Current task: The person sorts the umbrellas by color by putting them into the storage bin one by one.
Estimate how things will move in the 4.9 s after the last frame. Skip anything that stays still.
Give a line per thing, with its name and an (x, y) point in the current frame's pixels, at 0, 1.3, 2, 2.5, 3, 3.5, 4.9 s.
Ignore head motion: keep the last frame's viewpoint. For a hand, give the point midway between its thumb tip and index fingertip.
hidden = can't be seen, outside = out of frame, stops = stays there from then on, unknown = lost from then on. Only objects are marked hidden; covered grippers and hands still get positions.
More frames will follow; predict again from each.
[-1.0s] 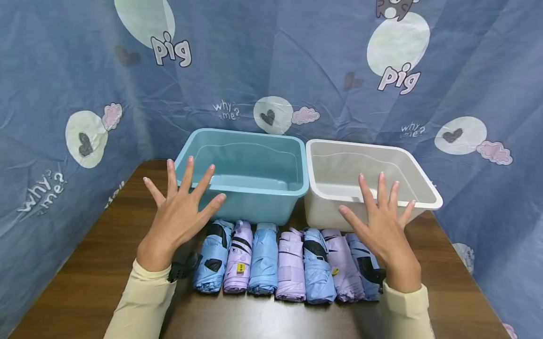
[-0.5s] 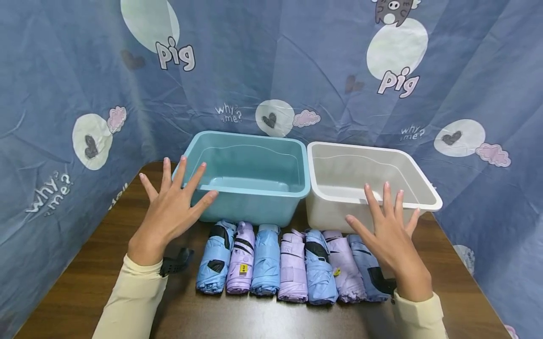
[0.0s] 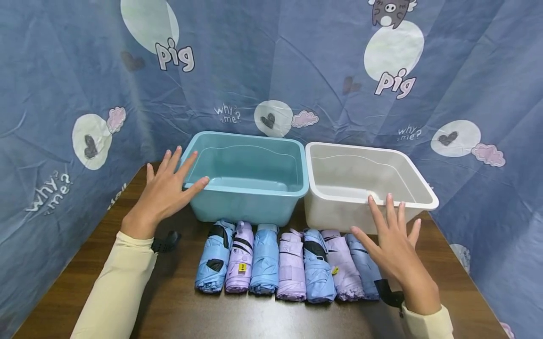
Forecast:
light blue folded umbrella: (365, 267) (365, 267) (365, 267) (365, 267) (367, 265) (370, 264) (379, 245)
right hand: (353, 212) (357, 236) (350, 249) (348, 256) (349, 256) (353, 253) (365, 234)

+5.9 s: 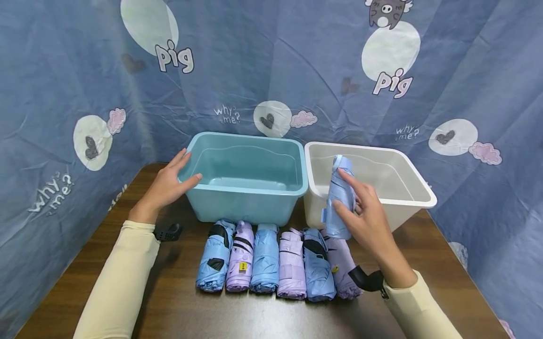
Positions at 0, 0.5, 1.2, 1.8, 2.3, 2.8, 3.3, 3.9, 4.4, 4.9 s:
light blue folded umbrella: (340, 198) (309, 171) (269, 152) (240, 143) (223, 155) (222, 167) (225, 172) (215, 182) stops
right hand: (329, 186) (296, 160) (259, 138) (231, 129) (215, 140) (211, 156) (213, 168) (215, 169) (215, 160) (230, 155)

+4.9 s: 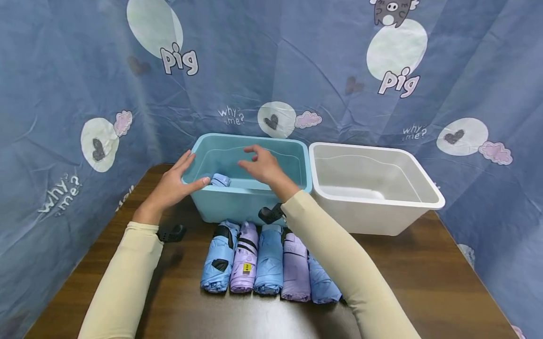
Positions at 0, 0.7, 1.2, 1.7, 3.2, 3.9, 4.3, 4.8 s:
right hand: (234, 156) (250, 159) (275, 161) (300, 166) (343, 220) (341, 237) (337, 247) (334, 250)

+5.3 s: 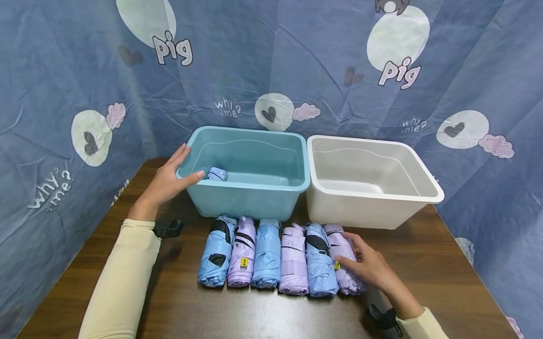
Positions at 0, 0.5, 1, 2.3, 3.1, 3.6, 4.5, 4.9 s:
lavender folded umbrella: (344, 260) (344, 260) (345, 259) (364, 257) (370, 255) (377, 234) (374, 187) (362, 164)
right hand: (329, 243) (328, 243) (331, 243) (351, 241) (361, 237) (369, 218) (368, 174) (357, 152)

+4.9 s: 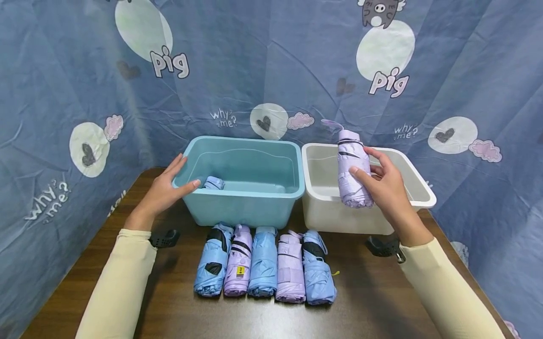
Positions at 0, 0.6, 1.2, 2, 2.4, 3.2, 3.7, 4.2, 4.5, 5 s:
lavender folded umbrella: (354, 169) (339, 160) (334, 169) (330, 178) (330, 181) (315, 186) stops
right hand: (349, 157) (334, 148) (327, 158) (322, 172) (322, 179) (325, 177) (325, 172) (328, 165) stops

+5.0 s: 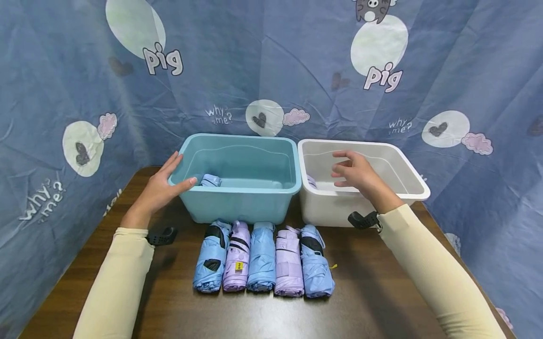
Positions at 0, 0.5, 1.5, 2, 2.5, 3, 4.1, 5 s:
right hand: (324, 161) (323, 164) (315, 199) (315, 216) (314, 230) (309, 240) (292, 249) (295, 252)

